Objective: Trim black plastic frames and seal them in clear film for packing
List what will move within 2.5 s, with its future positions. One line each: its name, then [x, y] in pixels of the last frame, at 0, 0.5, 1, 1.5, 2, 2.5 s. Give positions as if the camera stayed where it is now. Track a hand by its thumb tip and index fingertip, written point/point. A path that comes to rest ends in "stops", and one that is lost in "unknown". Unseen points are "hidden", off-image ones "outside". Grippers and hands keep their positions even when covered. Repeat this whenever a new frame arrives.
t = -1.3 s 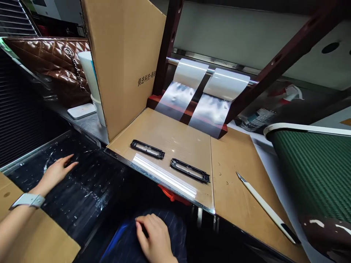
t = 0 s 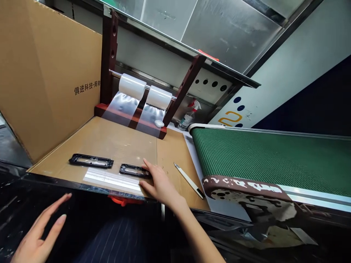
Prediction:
black plastic frame: [136, 171] [134, 169] [135, 167] [136, 176] [131, 190] hidden
right hand: [143, 181]/[142, 158] [140, 179]/[144, 154] [144, 172]/[144, 154] [145, 180]/[145, 160] [140, 201]/[141, 179] [105, 173]/[103, 150]

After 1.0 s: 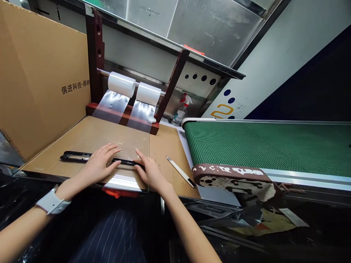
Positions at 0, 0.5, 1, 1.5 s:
black plastic frame: [127, 162] [128, 170] [123, 183] hidden
left hand: [119, 160]/[120, 150] [117, 168]/[113, 166] [106, 185]/[107, 171] [67, 163]/[72, 148]
right hand: [136, 166]/[135, 149] [136, 173]/[136, 154] [132, 192]/[131, 171] [97, 168]/[94, 147]

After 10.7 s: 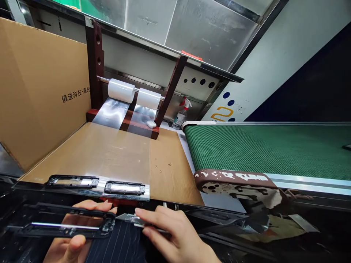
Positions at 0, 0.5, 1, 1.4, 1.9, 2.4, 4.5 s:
black plastic frame: hidden hidden [68, 215] [68, 215] [70, 215] [69, 221] [86, 238]
white utility knife: [141, 222] [139, 228] [139, 221] [147, 225] [147, 224] [149, 223] [175, 174]
right hand: [146, 228]/[136, 212] [146, 236]/[134, 218] [149, 231]/[133, 214] [147, 233]/[129, 224] [146, 232]/[128, 223] [147, 229]/[132, 219] [132, 217]/[131, 219]

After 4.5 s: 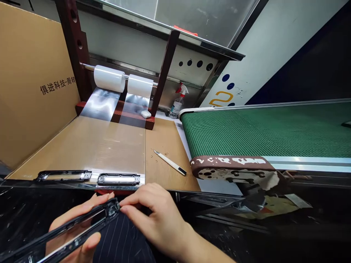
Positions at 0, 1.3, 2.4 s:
black plastic frame: [69, 232] [67, 235] [118, 192]
left hand: [99, 227]/[91, 201] [102, 213]/[96, 192] [85, 167]/[105, 170]
right hand: [121, 208]/[120, 210] [129, 207]/[130, 214] [140, 194]/[137, 184]

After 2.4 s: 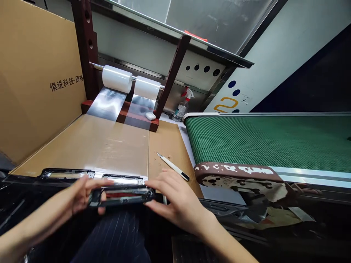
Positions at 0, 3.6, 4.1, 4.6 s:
black plastic frame: [122, 195] outside hidden [127, 171]
right hand: [145, 200]/[142, 188] [330, 27]/outside unknown

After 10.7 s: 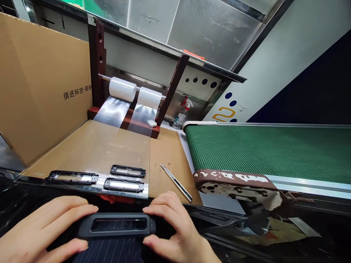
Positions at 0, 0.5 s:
right hand: [142, 240]/[144, 211] [91, 258]/[103, 224]

